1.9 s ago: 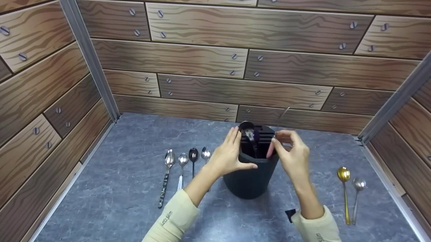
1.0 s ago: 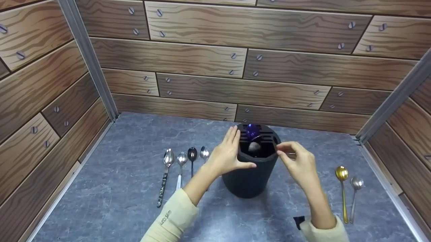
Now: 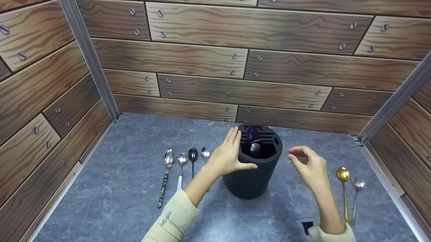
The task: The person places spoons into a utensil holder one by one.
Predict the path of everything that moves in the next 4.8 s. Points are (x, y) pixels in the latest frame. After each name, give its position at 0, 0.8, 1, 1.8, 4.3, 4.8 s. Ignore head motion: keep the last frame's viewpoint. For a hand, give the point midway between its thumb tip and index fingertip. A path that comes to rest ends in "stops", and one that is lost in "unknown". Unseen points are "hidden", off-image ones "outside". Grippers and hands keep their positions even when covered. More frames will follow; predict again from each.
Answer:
right hand: (293, 155) (317, 158) (322, 160) (335, 170) unknown

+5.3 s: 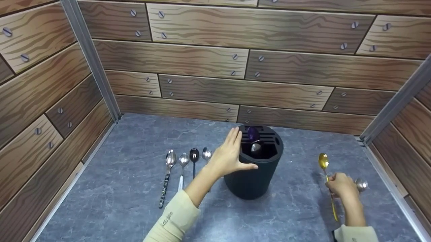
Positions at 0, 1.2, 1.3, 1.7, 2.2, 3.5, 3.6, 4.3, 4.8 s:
gold spoon: hidden (320, 170) (320, 168) (318, 159) (310, 152) (293, 124) (291, 124) (267, 142) (269, 151)

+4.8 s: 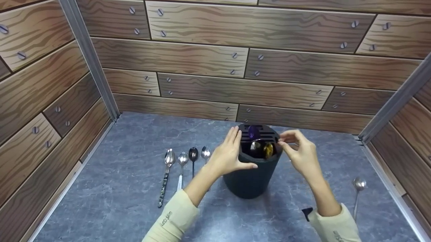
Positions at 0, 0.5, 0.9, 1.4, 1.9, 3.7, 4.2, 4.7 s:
right hand: (284, 142) (291, 146) (300, 148) (313, 152) (331, 160) unknown

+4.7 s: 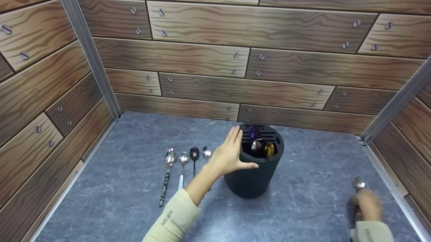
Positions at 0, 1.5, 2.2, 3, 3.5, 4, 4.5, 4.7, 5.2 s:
long plain silver spoon: hidden hidden (349, 181) (346, 172) (341, 165) (332, 156) (317, 144) (312, 138) (294, 129)

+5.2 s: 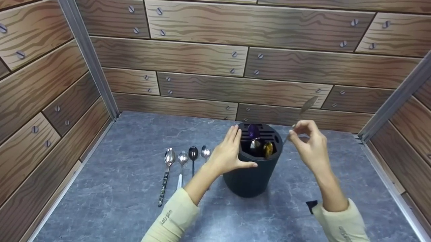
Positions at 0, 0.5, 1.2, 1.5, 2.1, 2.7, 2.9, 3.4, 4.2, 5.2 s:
long plain silver spoon: (293, 128) (273, 138) (265, 151) stops
silver spoon with dark patterned handle: (205, 158) (205, 158) (205, 158) (205, 158) (205, 158) (205, 158) (205, 158) (207, 167) hidden (203, 169)
right hand: (296, 134) (278, 141) (285, 143) (276, 138) unknown

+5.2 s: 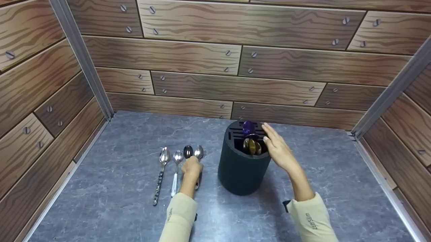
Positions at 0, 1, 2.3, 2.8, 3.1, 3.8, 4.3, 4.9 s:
silver spoon with dark patterned handle: (198, 167) (199, 167) (204, 157) (208, 152) (208, 148) (212, 137) (220, 131) (237, 129)
left hand: (205, 167) (206, 168) (213, 159) (215, 155) (216, 152) (219, 141) (228, 132) (244, 133)

